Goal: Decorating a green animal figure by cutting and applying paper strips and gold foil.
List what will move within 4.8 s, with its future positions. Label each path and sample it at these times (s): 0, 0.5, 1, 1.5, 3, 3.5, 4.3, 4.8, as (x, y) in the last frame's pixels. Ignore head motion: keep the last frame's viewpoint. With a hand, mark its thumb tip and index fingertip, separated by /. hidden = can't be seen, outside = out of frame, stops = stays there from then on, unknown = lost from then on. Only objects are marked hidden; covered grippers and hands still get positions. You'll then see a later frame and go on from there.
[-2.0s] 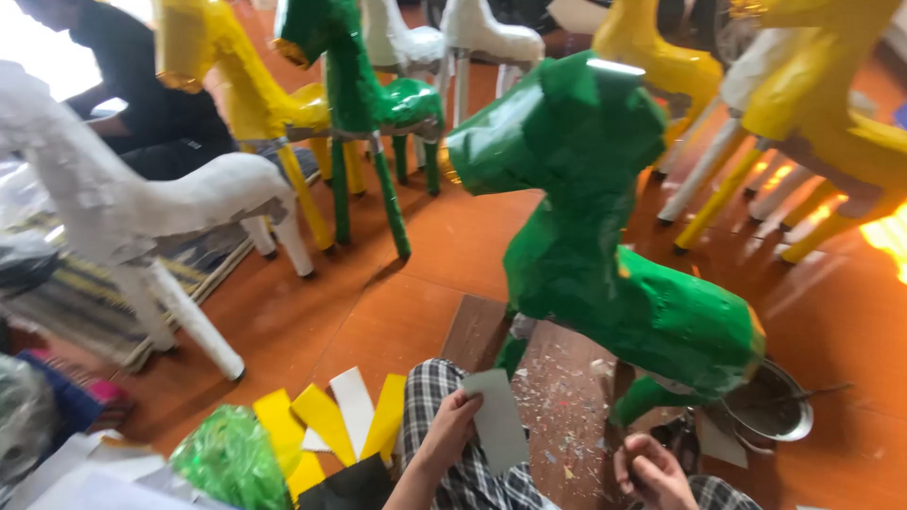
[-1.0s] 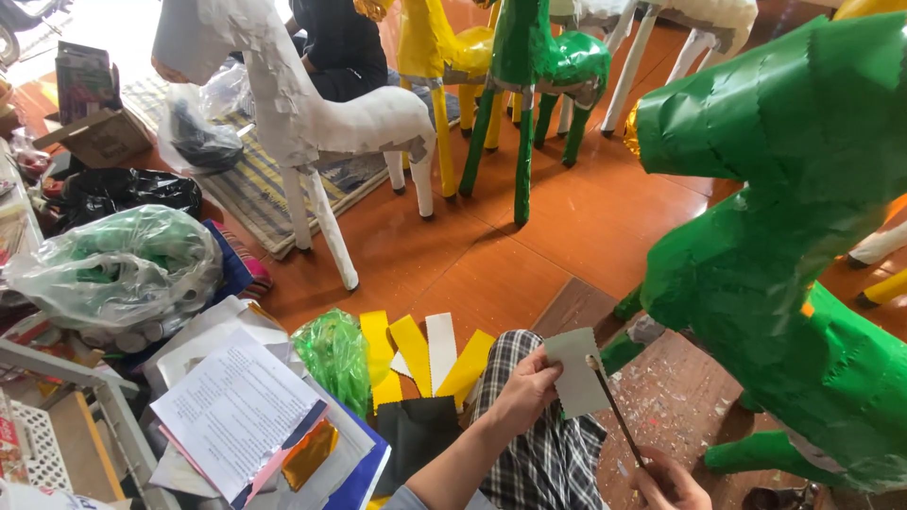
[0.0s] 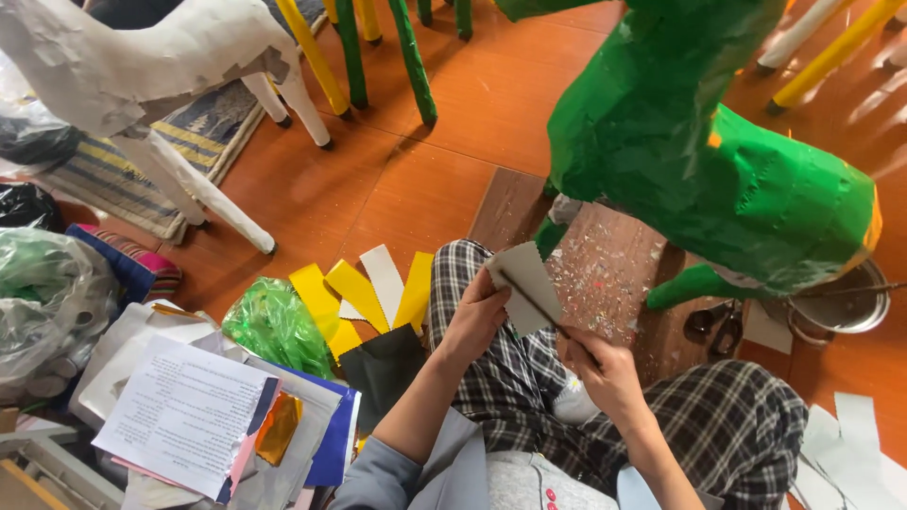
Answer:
green paper piece with white back: (526, 288) (525, 290) (524, 303) (482, 271) (574, 313) (572, 219) (555, 236) (556, 233)
wooden glue stick: (539, 307) (596, 319) (548, 267) (581, 349) (866, 329) stops
left hand: (509, 289)/(509, 255) (503, 294)/(502, 266) (518, 317)/(525, 301) (466, 265)/(473, 258) (563, 302)/(576, 326) (554, 253)/(549, 213) (585, 237)/(560, 213) (573, 228)/(562, 231)
right hand: (573, 346)/(563, 334) (594, 338)/(590, 321) (547, 306)/(548, 314) (570, 353)/(563, 336) (602, 314)/(564, 267) (583, 220)/(590, 216) (576, 231)/(573, 234) (591, 207)/(580, 216)

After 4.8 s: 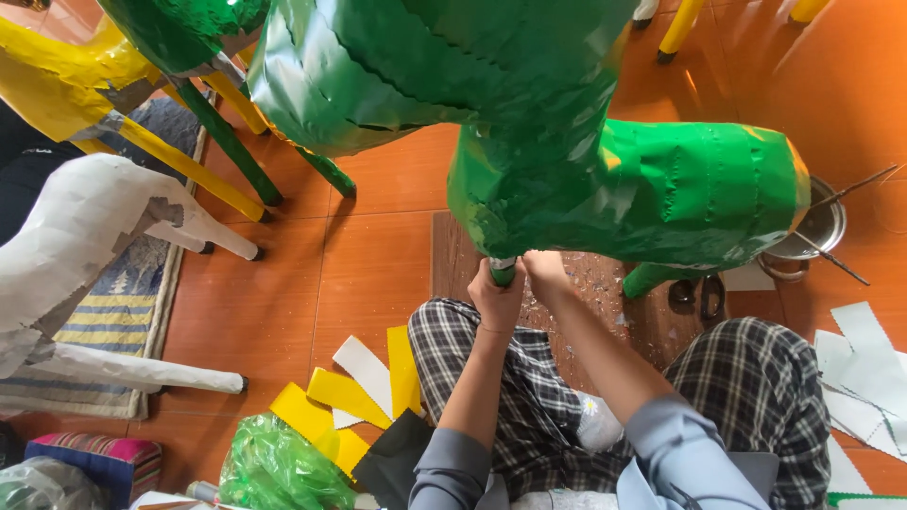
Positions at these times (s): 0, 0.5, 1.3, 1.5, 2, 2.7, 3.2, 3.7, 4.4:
left hand: (517, 262)/(506, 270) (518, 277)/(502, 252) (487, 287)/(488, 296) (494, 292)/(495, 297) (504, 296)/(500, 299) (505, 280)/(498, 255) (517, 277)/(499, 262) (513, 277)/(493, 260) (520, 288)/(473, 249)
right hand: (524, 236)/(517, 248) (483, 270)/(489, 257) (506, 292)/(523, 274) (504, 284)/(502, 279) (497, 299)/(506, 284) (510, 285)/(512, 288) (515, 269)/(515, 261) (503, 257)/(486, 257) (529, 271)/(514, 253)

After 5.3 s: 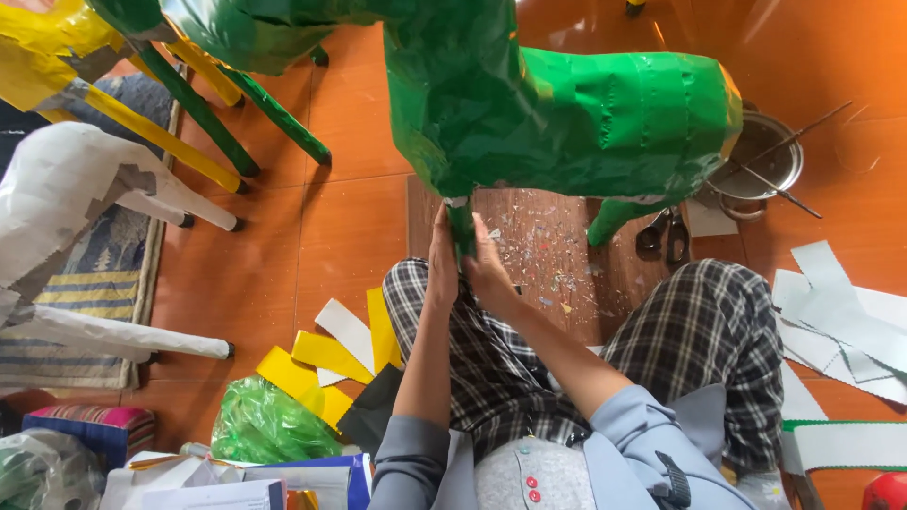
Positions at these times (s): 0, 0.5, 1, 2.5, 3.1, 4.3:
green paper horse figure: (531, 120) (531, 120) (532, 127) (440, 70) (556, 127) (511, 160)
left hand: (438, 225)/(446, 195) (428, 229)/(418, 202) (490, 268)/(463, 230) (514, 124)/(536, 70) (524, 243)/(513, 232) (522, 273)/(515, 264)
right hand: (451, 246)/(466, 200) (518, 279)/(514, 259) (583, 236)/(619, 211) (580, 290)/(539, 300) (633, 331)/(576, 353) (721, 219)/(709, 223)

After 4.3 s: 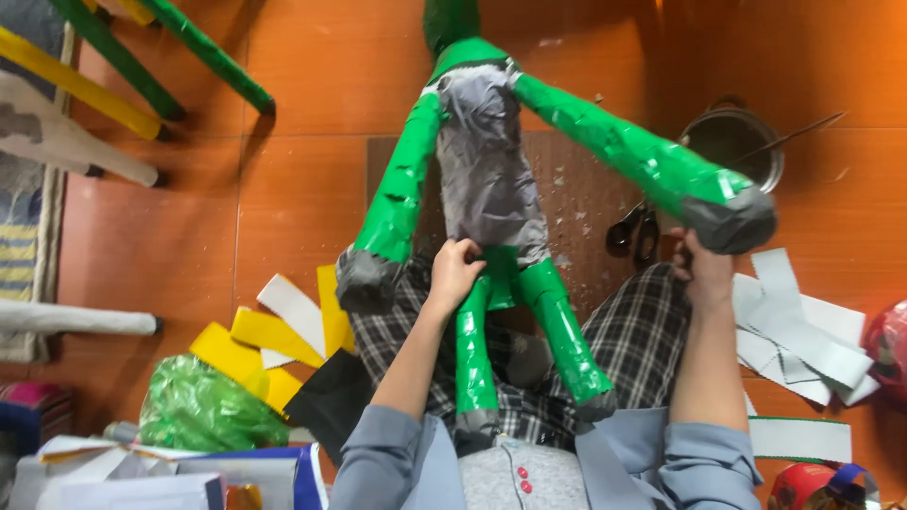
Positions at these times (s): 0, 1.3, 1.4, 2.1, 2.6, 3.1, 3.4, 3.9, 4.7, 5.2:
wooden glue stick: hidden (571, 244) (596, 238) (741, 208) stops
left hand: (484, 265)/(478, 255) (481, 262)/(470, 256) (482, 261)/(469, 255) (489, 257)/(448, 220) (501, 251)/(465, 228) (495, 249)/(455, 215) (494, 248)/(458, 215) (490, 242)/(453, 215) (481, 276)/(499, 251) (493, 259)/(454, 221)
right hand: (688, 226)/(676, 228) (615, 249)/(614, 252) (645, 220)/(648, 250) (572, 238)/(605, 189) (515, 255)/(556, 183) (506, 246)/(546, 182) (509, 243)/(543, 186) stops

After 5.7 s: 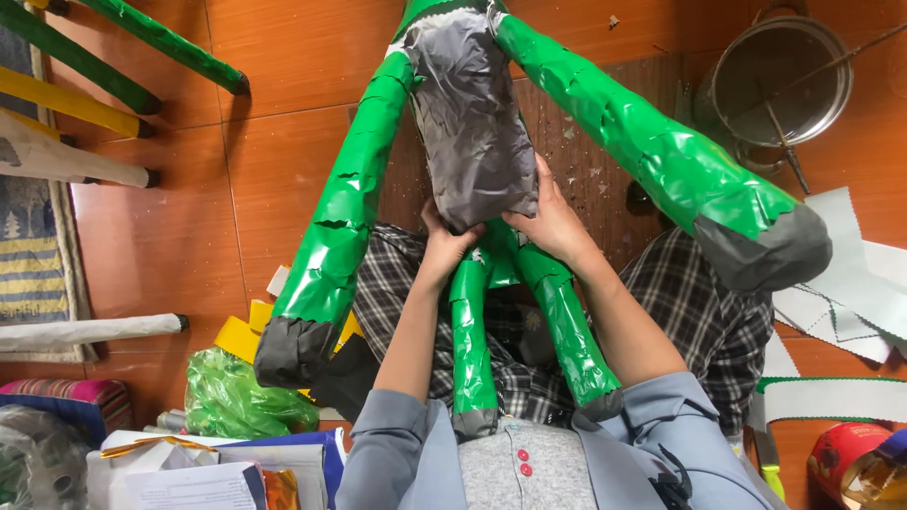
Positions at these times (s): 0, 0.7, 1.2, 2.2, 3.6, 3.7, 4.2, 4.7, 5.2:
green paper horse figure: (475, 125) (474, 122) (470, 133) outside (472, 19) (468, 23) (423, 77) hidden hidden
left hand: (489, 222)/(440, 194) (479, 217)/(440, 195) (358, 208)/(393, 188) (421, 247)/(362, 147) (431, 182)/(370, 115) (452, 171)/(385, 104) (435, 154)/(393, 103) (408, 251)/(401, 230) (434, 255)/(441, 221)
right hand: (498, 214)/(531, 148) (502, 209)/(539, 148) (540, 166)/(559, 134) (537, 211)/(538, 95) (526, 168)/(577, 79) (507, 160)/(568, 66) (509, 149)/(548, 71) (564, 216)/(566, 215) (541, 217)/(544, 219)

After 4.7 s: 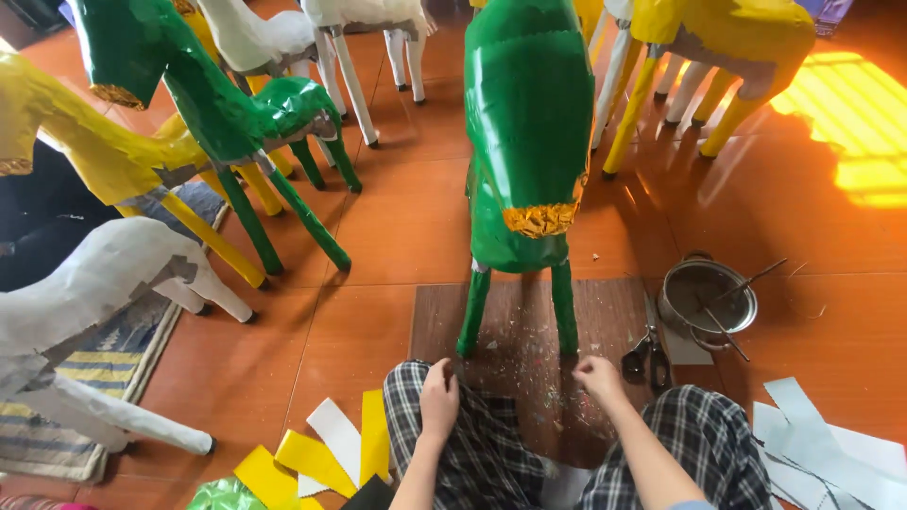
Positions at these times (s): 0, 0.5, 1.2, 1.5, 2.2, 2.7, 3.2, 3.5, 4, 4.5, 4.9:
left hand: (452, 375)/(449, 359) (502, 311)/(512, 284) (523, 223)/(528, 218) (522, 221)/(524, 217) (526, 221)/(519, 223) (526, 217)/(514, 233) (526, 216)/(517, 234) (532, 219)/(522, 235) (533, 217)/(528, 211) (524, 198)/(528, 189) (524, 205)/(525, 187)
right hand: (574, 373)/(575, 373) (556, 366)/(558, 371) (561, 375)/(558, 376) (557, 374)/(558, 374) (551, 274)/(547, 271) (551, 216)/(565, 203) (548, 221)/(560, 205) (543, 218)/(568, 191) (545, 218)/(566, 194) (545, 223)/(563, 201) (548, 226)/(562, 205)

